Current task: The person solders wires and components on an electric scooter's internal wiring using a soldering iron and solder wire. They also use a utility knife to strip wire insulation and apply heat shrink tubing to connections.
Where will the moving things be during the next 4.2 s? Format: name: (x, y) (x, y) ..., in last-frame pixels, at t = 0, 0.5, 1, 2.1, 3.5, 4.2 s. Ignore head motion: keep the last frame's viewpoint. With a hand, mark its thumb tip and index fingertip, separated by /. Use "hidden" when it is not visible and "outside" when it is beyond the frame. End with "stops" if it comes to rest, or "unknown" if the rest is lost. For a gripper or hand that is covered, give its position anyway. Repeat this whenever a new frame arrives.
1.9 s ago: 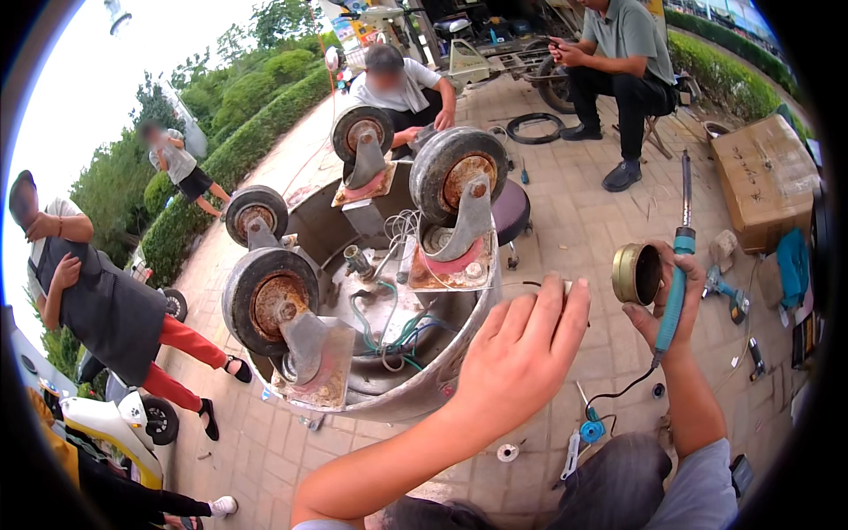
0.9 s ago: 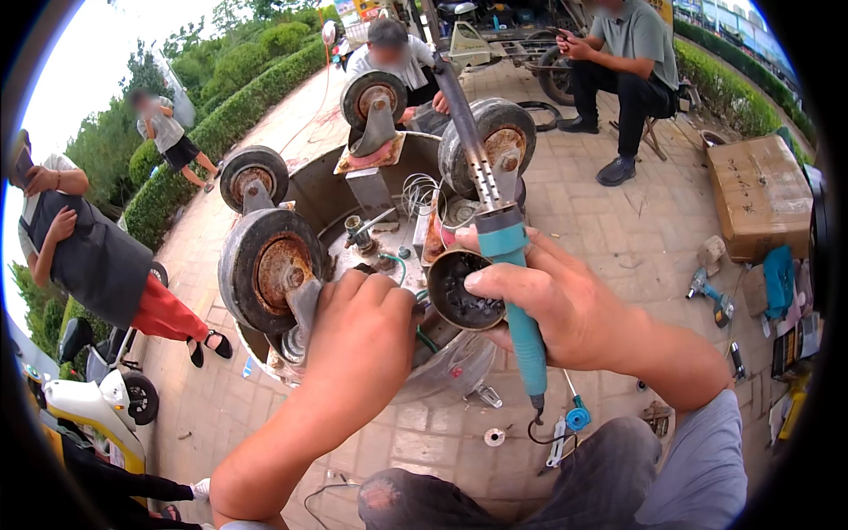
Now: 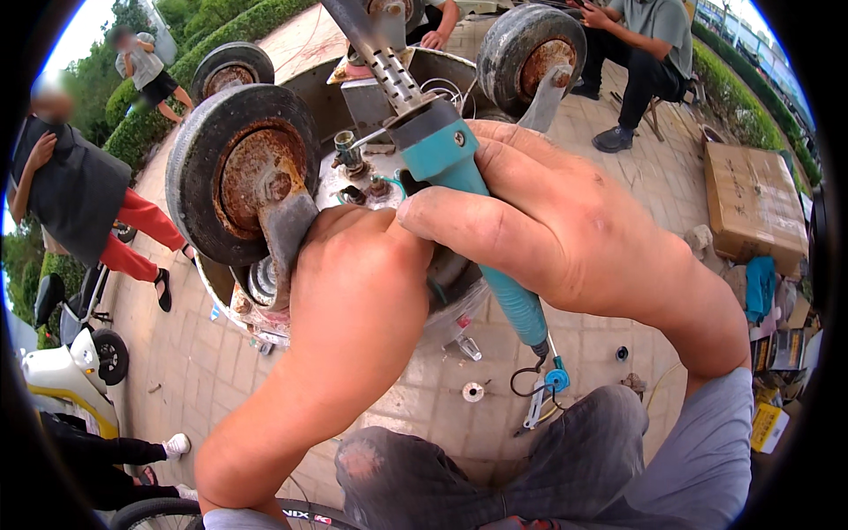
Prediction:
teal soldering iron: (441, 152) (448, 178) (467, 173) (481, 143) (510, 105) (737, 233)
round brass flux tin: (434, 194) (416, 194) (428, 201) (444, 210) (456, 204) (685, 242)
left hand: (406, 249)/(415, 247) (418, 252)/(424, 249) (417, 245)/(415, 248) (410, 248)/(422, 239) (413, 268)/(431, 227) (448, 456)/(444, 430)
right hand: (473, 231)/(416, 203) (458, 256)/(413, 233) (469, 252)/(429, 229) (479, 262)/(454, 203) (494, 255)/(488, 158) (668, 282)/(731, 236)

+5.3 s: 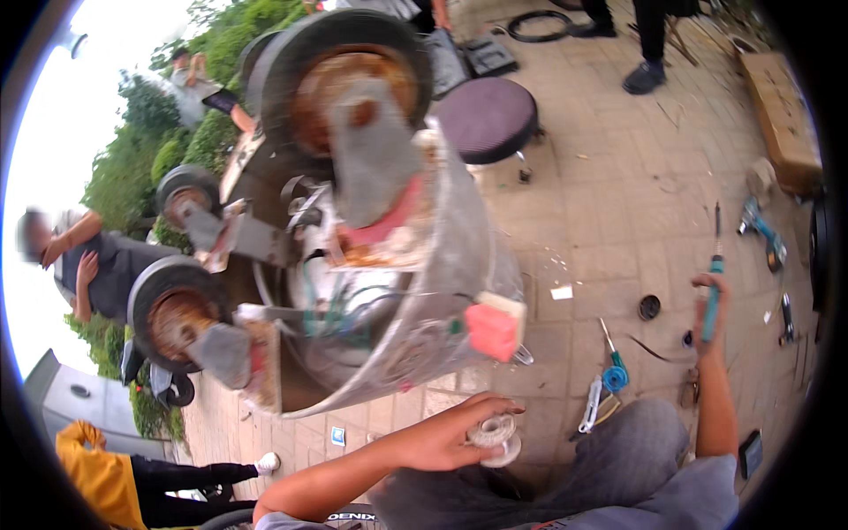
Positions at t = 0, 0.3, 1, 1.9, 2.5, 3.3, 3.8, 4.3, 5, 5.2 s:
teal soldering iron: (716, 272) hidden (302, 411) (482, 433) (459, 409) (459, 411) (472, 400) (465, 409) (483, 395) (477, 392)
white spool of solder wire: (494, 439) (323, 469) (313, 421) (298, 383) (297, 375) (295, 364) stops
left hand: (497, 452)/(519, 405) (288, 501)/(305, 401) (305, 484)/(276, 360) (293, 405)/(235, 344) (291, 399)/(246, 328) (289, 385)/(249, 317) stops

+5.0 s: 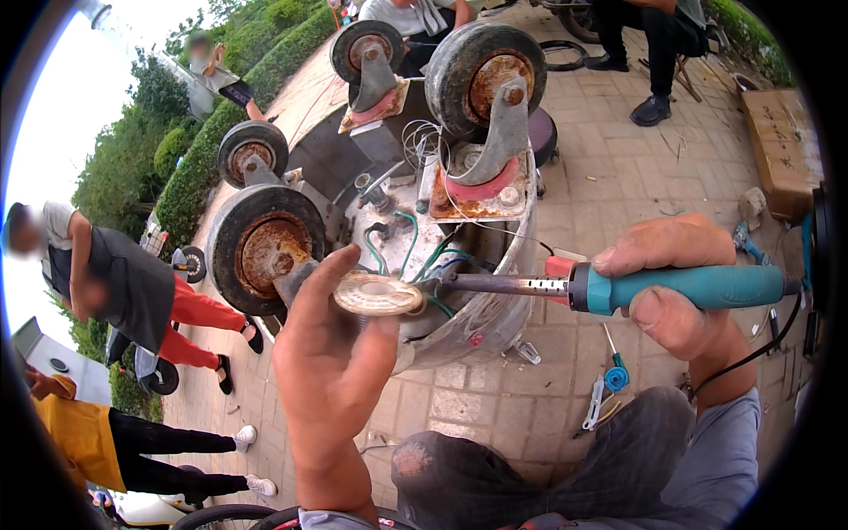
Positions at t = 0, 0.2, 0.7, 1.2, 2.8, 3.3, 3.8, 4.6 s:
left hand: (387, 319)/(349, 254) (386, 320)/(349, 255) (382, 322)/(347, 257) (383, 322)/(347, 259) (424, 279)/(389, 262) (425, 278)/(388, 240) (396, 316)/(354, 251) (383, 325)/(345, 260)
right hand: (638, 314)/(603, 266) (635, 313)/(600, 265) (640, 331)/(612, 272) (640, 340)/(611, 280) unknown

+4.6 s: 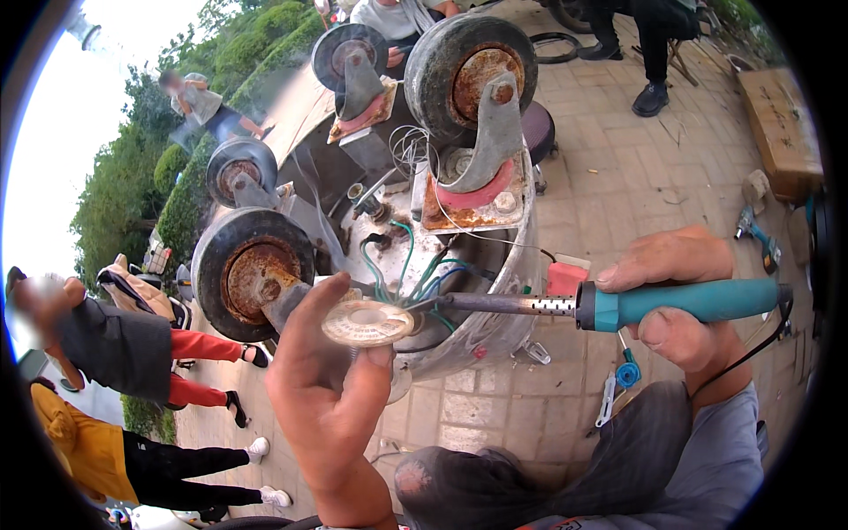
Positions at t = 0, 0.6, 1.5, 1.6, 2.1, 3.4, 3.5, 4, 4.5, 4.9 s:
white spool of solder wire: (367, 335) (368, 335) (372, 335) (368, 334) (370, 335) (372, 340) (378, 337) (377, 332) (379, 329) (386, 328)
left hand: (378, 346)/(337, 279) (380, 344)/(336, 277) (383, 344)/(339, 277) (380, 345)/(335, 277) (382, 345)/(338, 278) (386, 348)/(341, 280) (389, 349)/(345, 280) (390, 340)/(350, 273) (393, 340)/(354, 272) (397, 337)/(359, 271)
right hand: (649, 339)/(603, 280) (647, 337)/(603, 280) (646, 344)/(604, 286) (647, 343)/(605, 285) (649, 348)/(608, 288) (650, 358)/(611, 297) (649, 358)/(612, 298) (651, 352)/(611, 294) stops

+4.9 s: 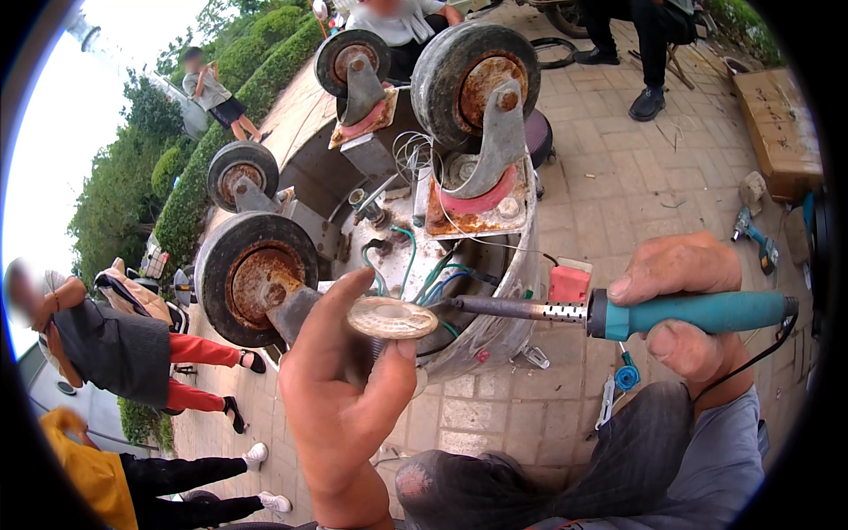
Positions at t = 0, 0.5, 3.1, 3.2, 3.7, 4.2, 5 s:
white spool of solder wire: (390, 334) (387, 338) (385, 336) (361, 346) (377, 344) (393, 335) (398, 326)
left hand: (401, 343)/(362, 278) (400, 348)/(361, 281) (399, 338)/(361, 269) (375, 355)/(338, 286) (389, 357)/(354, 295) (408, 344)/(364, 289) (414, 331)/(372, 282)

